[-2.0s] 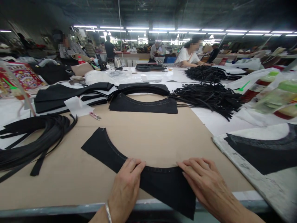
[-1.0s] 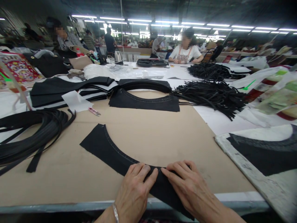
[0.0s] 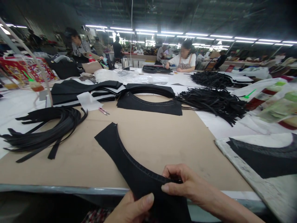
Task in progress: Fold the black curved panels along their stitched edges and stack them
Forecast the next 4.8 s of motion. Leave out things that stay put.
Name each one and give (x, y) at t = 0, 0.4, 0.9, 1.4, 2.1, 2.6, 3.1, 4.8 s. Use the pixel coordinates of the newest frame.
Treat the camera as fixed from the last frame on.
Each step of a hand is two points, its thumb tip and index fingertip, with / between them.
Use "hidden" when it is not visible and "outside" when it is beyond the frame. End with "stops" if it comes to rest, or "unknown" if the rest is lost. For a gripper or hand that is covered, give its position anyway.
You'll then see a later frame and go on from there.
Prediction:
black curved panel: (142, 183) (142, 187) (140, 186) (141, 188) (142, 189) (141, 188) (141, 187) (144, 187)
right hand: (164, 190)/(168, 189) (164, 198)/(161, 191) (166, 194)/(164, 190) (168, 192)/(163, 202) (168, 196)/(160, 200) (163, 192)/(160, 204) (164, 190)/(163, 199) (167, 183)/(167, 195)

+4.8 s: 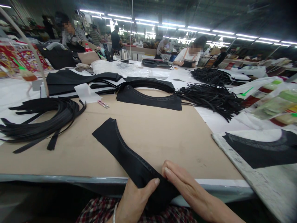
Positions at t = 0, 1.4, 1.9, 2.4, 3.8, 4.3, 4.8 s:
black curved panel: (145, 175) (144, 173) (144, 171) (152, 168) (142, 165) (138, 159) (151, 127)
left hand: (158, 178)/(156, 167) (153, 177)/(152, 165) (126, 145)/(128, 140) (112, 141)/(108, 129) (121, 131)/(124, 127) (113, 127)/(111, 125) (124, 100)/(120, 96)

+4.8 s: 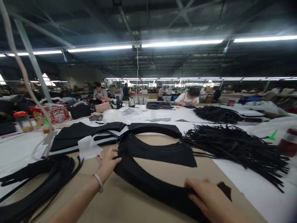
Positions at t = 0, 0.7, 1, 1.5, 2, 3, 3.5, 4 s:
black curved panel: (160, 192) (157, 153) (154, 153) stops
left hand: (123, 159)/(119, 153) (136, 153)/(137, 146) (168, 184)/(170, 178) outside outside outside outside outside

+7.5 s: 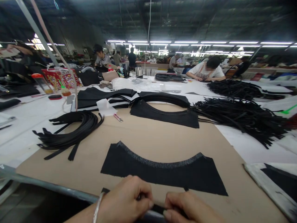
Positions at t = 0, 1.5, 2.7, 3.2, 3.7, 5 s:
narrow black strip: (159, 209) (163, 165) (162, 166) (161, 165) (165, 165) (162, 165)
left hand: (150, 202)/(152, 212) (154, 164)/(154, 167) (151, 163)/(154, 166) (152, 163)/(152, 159) (160, 174)/(168, 172) (167, 175)/(181, 169)
right hand: (169, 205)/(176, 218) (174, 165)/(176, 172) (172, 165)/(174, 171) (171, 166)/(175, 167) (173, 166)/(178, 165) (190, 163)/(196, 162)

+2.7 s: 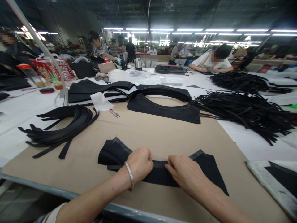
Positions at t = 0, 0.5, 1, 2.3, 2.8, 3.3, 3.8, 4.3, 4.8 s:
left hand: (147, 162)/(150, 165) (149, 163)/(148, 157) (157, 174)/(166, 171) (165, 175)/(179, 169) (175, 177)/(186, 167) (176, 176)/(188, 167) (176, 175)/(187, 167) (177, 176)/(187, 167) (185, 177)/(188, 166)
right hand: (170, 165)/(172, 170) (169, 165)/(173, 166) (171, 165)/(176, 164) (189, 162)/(196, 161) (201, 159)/(201, 155) (204, 159)/(201, 153) (206, 158)/(202, 153) (204, 158)/(203, 154) (203, 155)/(200, 156)

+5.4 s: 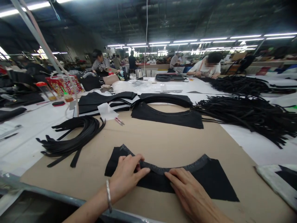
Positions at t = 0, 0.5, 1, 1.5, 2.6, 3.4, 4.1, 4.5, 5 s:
left hand: (146, 167)/(145, 164) (140, 165)/(141, 164) (139, 165)/(140, 162) (137, 163)/(136, 158) (127, 155)/(128, 151) (126, 155)/(124, 149) (122, 152)/(123, 149) (122, 151)/(123, 147) (117, 157)/(126, 154)
right hand: (176, 183)/(164, 175) (178, 186)/(164, 177) (178, 184)/(165, 176) (155, 179)/(144, 171) (156, 181)/(144, 170) (139, 171)/(130, 162) (138, 170)/(129, 163) stops

